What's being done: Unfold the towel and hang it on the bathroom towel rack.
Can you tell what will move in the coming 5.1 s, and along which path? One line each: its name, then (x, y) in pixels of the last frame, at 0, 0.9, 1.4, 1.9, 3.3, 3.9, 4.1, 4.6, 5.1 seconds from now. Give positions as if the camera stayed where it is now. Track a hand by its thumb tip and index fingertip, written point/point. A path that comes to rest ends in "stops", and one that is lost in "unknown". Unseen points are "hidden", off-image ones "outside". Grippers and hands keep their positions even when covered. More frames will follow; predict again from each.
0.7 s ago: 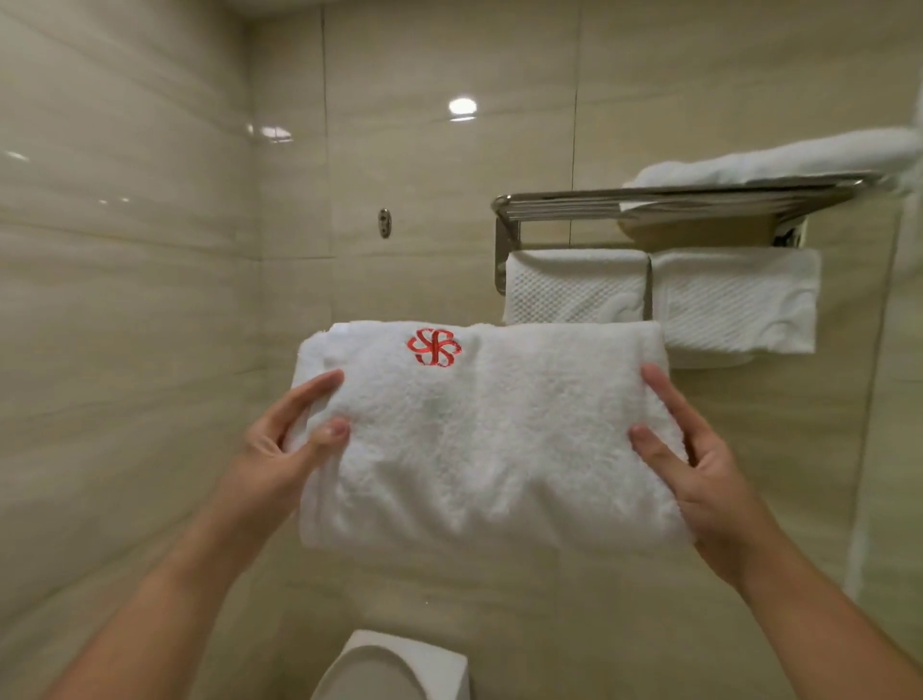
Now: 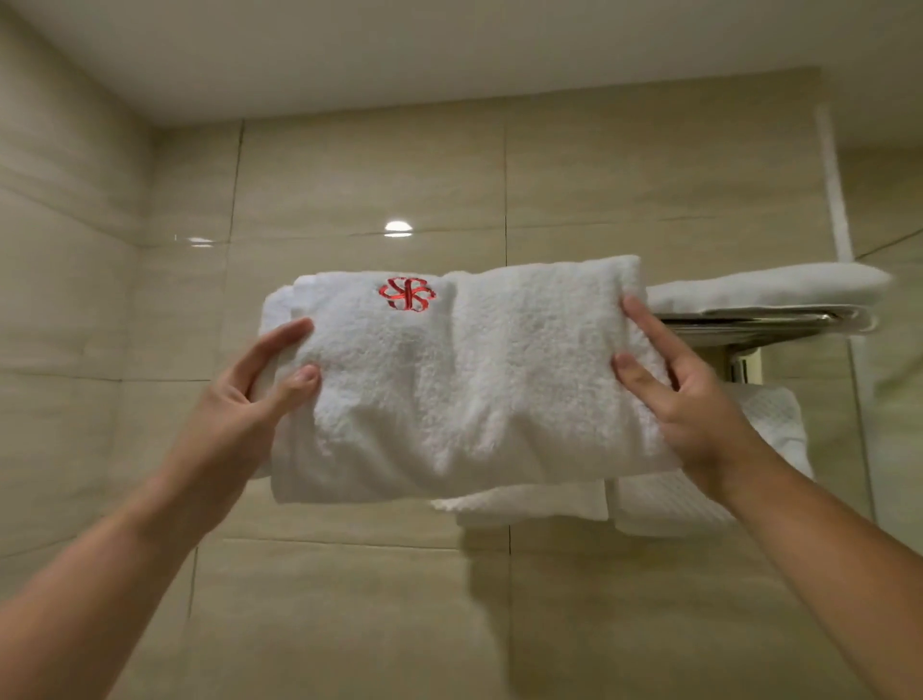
folded white towel with red logo: (464, 382) (468, 277) (457, 289) (446, 301) (439, 292) (429, 288) (432, 279) (439, 278) (440, 263)
left hand: (314, 370)/(309, 318) (371, 254)/(372, 236) unknown
right hand: (617, 354)/(623, 292) (557, 249)/(544, 228) unknown

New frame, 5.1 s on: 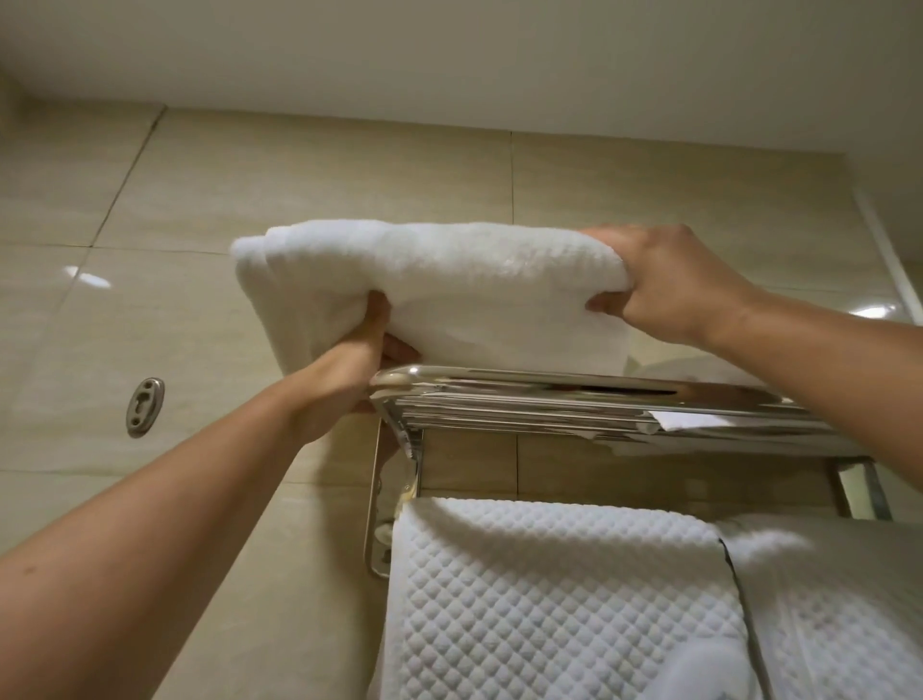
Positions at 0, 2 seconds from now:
folded white towel with red logo: (433, 292) (458, 327)
left hand: (387, 283)/(421, 364) (379, 272)/(349, 406)
right hand: (586, 309)/(566, 251) (631, 373)/(624, 354)

